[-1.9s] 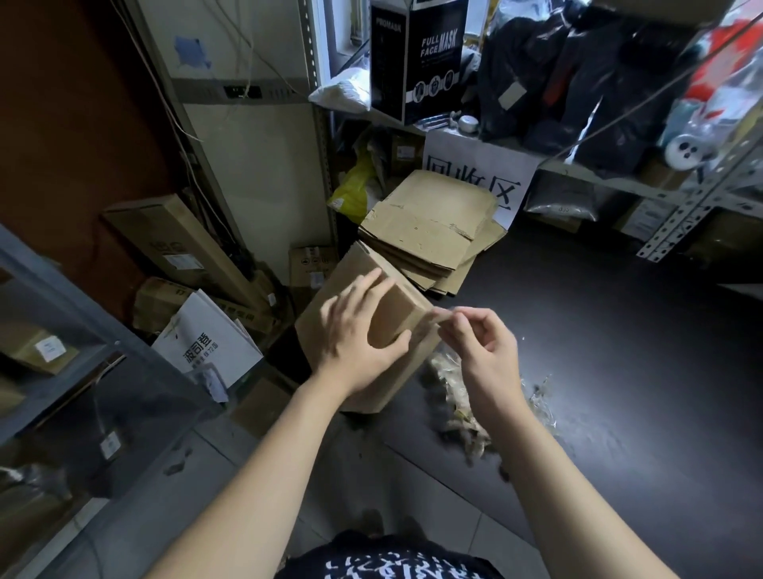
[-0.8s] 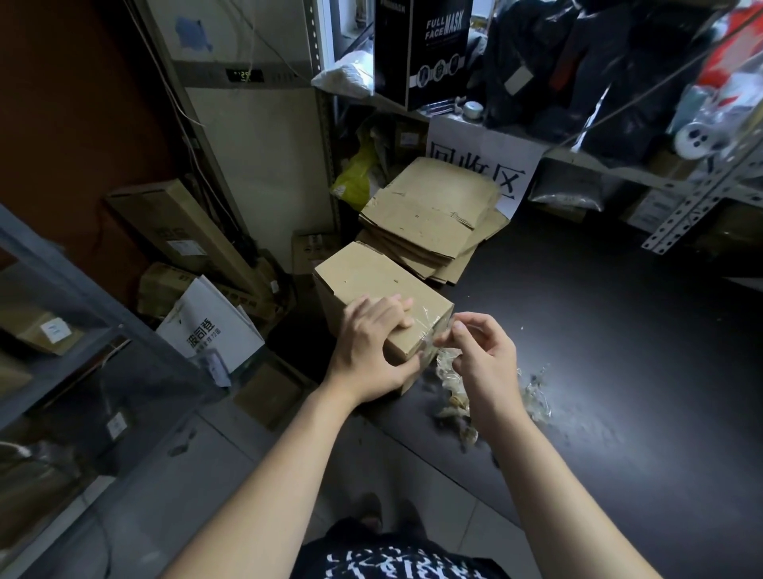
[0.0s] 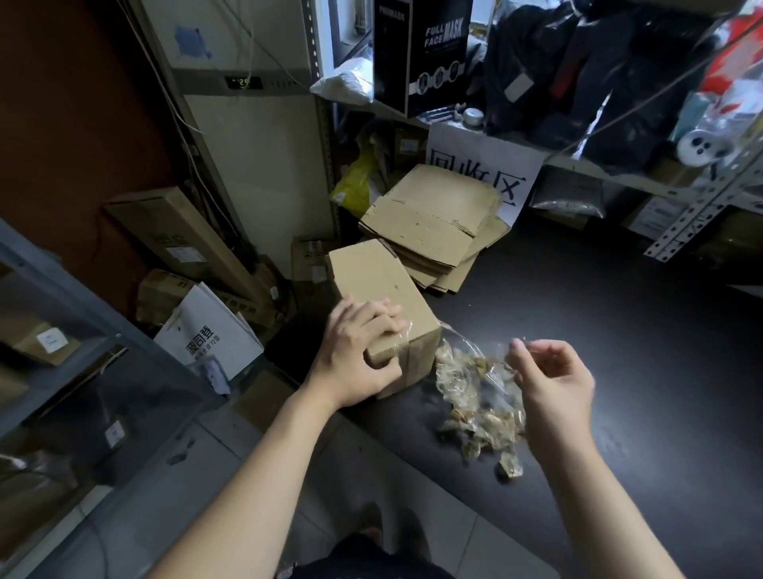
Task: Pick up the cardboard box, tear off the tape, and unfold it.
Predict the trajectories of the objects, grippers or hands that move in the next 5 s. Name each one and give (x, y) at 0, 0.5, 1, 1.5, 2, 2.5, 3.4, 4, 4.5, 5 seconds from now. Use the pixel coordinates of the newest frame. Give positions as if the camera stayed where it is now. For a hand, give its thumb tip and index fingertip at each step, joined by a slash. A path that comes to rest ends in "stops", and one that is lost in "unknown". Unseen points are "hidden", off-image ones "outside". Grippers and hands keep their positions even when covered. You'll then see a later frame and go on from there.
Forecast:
small brown cardboard box: (384, 313) (382, 314) (384, 314) (382, 311) (383, 309) (381, 308) (372, 305) (378, 305) (376, 302) (370, 296)
short clear tape strip: (479, 349) (473, 352) (471, 332) (447, 329) (444, 328) (440, 327) (467, 294) (465, 358) hidden hidden
left hand: (400, 357)/(403, 327) (414, 356)/(403, 332) (411, 351)/(396, 334) (410, 348)/(394, 332) (411, 346)/(396, 328) (410, 343)/(395, 325) (398, 340)/(384, 320) (409, 337)/(397, 315) (388, 322)/(377, 287) (385, 321)/(374, 287)
right hand: (510, 340)/(520, 350) (506, 351)/(509, 348) (491, 321)/(498, 336) (443, 324)/(462, 304) (466, 347)/(445, 342) (445, 345)/(432, 337) (471, 297)/(462, 302) (467, 385)/(457, 358) (401, 319)/(407, 301) (398, 319)/(401, 307)

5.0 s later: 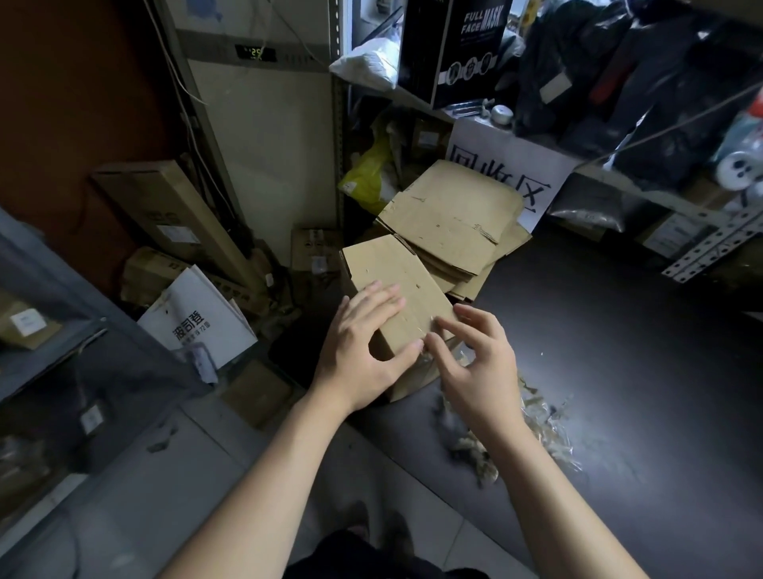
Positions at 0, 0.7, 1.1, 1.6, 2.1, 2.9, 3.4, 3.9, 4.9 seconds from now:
small brown cardboard box: (401, 308) (386, 303) (375, 307) (378, 317) (389, 322) (352, 333) (354, 332) (353, 333) (364, 322)
left hand: (417, 338)/(405, 298) (405, 344)/(398, 301) (398, 353)/(387, 310) (401, 328)/(407, 309) (417, 339)/(421, 328) (366, 318)/(368, 320) (370, 316)/(373, 317) (371, 313)/(374, 320) (395, 333)/(401, 311)
right hand: (430, 336)/(433, 322) (420, 340)/(423, 324) (416, 345)/(416, 320) (431, 355)/(431, 330) (445, 349)/(446, 332) (401, 341)/(415, 314) (404, 340)/(418, 314) (404, 338)/(418, 312) (375, 380)/(449, 314)

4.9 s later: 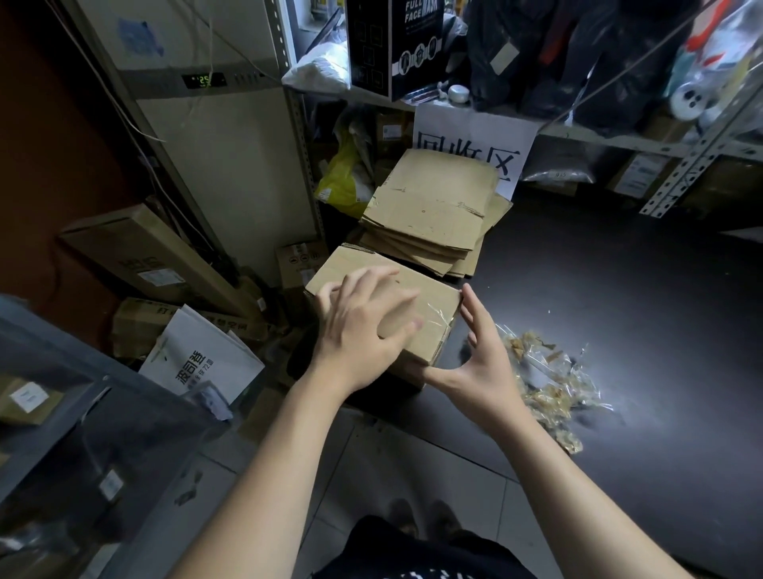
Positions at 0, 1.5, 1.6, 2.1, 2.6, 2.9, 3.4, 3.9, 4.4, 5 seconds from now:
small brown cardboard box: (384, 313) (420, 279) (415, 281) (404, 298) (396, 292) (393, 289) (401, 292) (407, 298) (420, 301) (417, 300)
long clear tape strip: hidden hidden hidden hidden hidden hidden (435, 311) (441, 302) (455, 294) (457, 301)
left hand: (417, 316)/(417, 294) (382, 297)/(351, 256) (388, 295)/(362, 257) (410, 338)/(402, 321) (402, 324)/(389, 299) (402, 325)/(393, 301) (428, 328)/(409, 303) (436, 335)/(417, 309) (460, 329)/(433, 306) (464, 333)/(429, 301)
right hand: (408, 366)/(462, 287) (440, 298)/(513, 257) (437, 304)/(487, 283) (424, 340)/(440, 285) (424, 325)/(420, 290) (423, 315)/(416, 297) (437, 303)/(430, 296) (447, 298)/(438, 299) (458, 290)/(457, 300) (461, 301)/(456, 298)

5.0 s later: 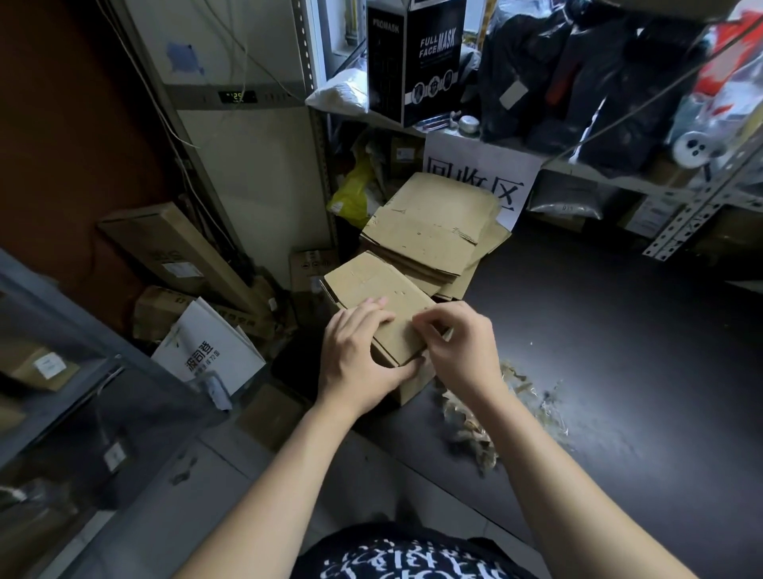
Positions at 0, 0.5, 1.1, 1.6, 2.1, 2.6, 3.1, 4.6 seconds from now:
small brown cardboard box: (381, 320) (380, 314) (381, 318) (372, 321) (423, 324) (380, 334) (380, 339) (379, 332)
long clear tape strip: (418, 325) (430, 335) (433, 336) (435, 335) (419, 303) (396, 308) (377, 320) (404, 296)
left hand: (419, 356)/(394, 322) (416, 342)/(385, 308) (425, 346)/(392, 316) (417, 344)/(384, 319) (370, 292)/(358, 282) (369, 323)/(340, 315) (363, 330)/(347, 310) (369, 319)/(367, 296)
right hand: (422, 325)/(416, 322) (452, 324)/(451, 324) (434, 337)/(434, 332) (429, 333)/(451, 321) (431, 294)/(428, 303) (420, 293)/(410, 291) (375, 324)/(376, 326) (403, 299)/(419, 289)

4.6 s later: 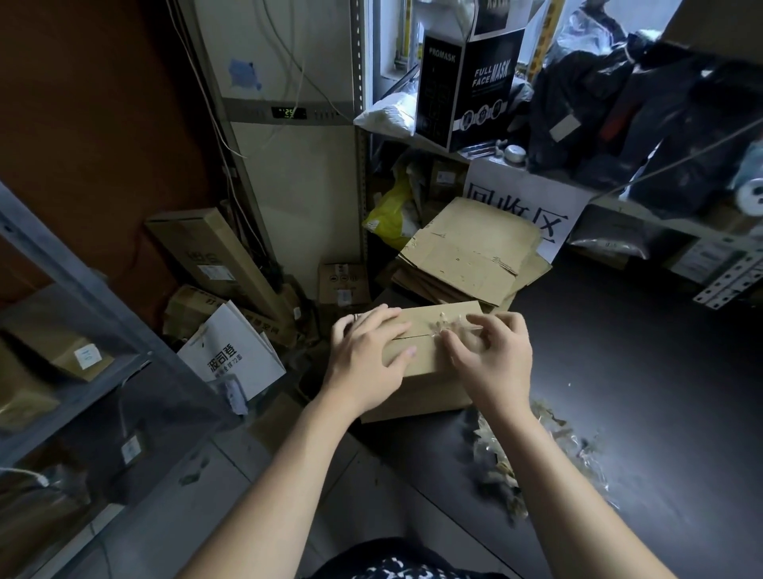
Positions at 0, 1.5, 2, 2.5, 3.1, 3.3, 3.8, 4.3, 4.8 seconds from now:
small brown cardboard box: (420, 361) (408, 359) (411, 363) (410, 370) (403, 359) (405, 360) (405, 360) (405, 364) (405, 336)
long clear tape strip: (448, 326) (482, 330) (494, 352) (499, 373) (538, 382) (522, 398) (498, 435) hidden hidden
left hand: (411, 346)/(409, 322) (433, 354)/(418, 315) (432, 357)/(423, 319) (435, 366)/(425, 326) (427, 343)/(413, 310) (430, 347)/(415, 313) (428, 347)/(413, 314) (407, 331)/(395, 301) (369, 333)/(358, 300)
right hand: (448, 328)/(464, 319) (490, 333)/(495, 328) (510, 359)/(511, 353) (518, 375)/(522, 371) (569, 377)/(582, 371) (535, 401)/(538, 392) (498, 447)/(493, 432) (495, 360)/(497, 344) (458, 324)/(478, 300)

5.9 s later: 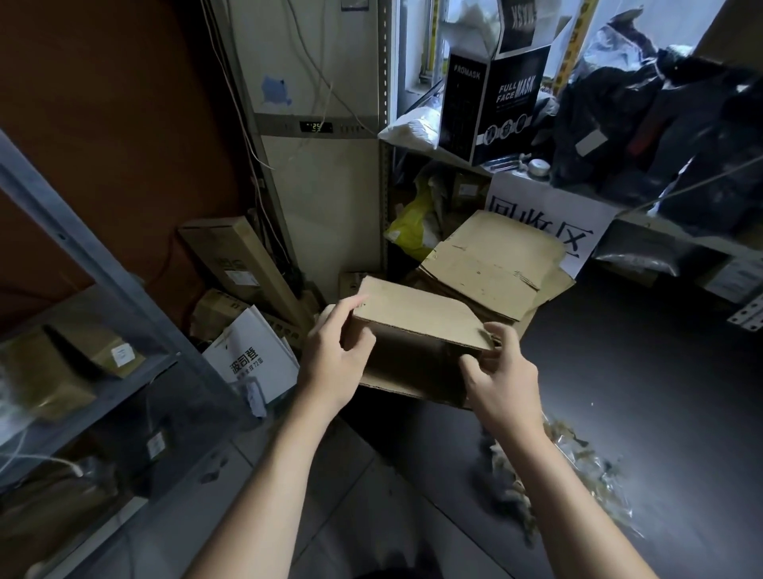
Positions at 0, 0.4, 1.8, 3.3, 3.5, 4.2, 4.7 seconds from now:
small brown cardboard box: (417, 340) (391, 351) (462, 267) (489, 262) (489, 262) hidden hidden
left hand: (364, 327)/(368, 297) (325, 338)/(328, 310) (434, 275)/(406, 228) (706, 357)/(737, 308) outside outside outside
right hand: (468, 360)/(482, 329) (456, 377)/(457, 337) (503, 309)/(526, 291) outside outside outside outside

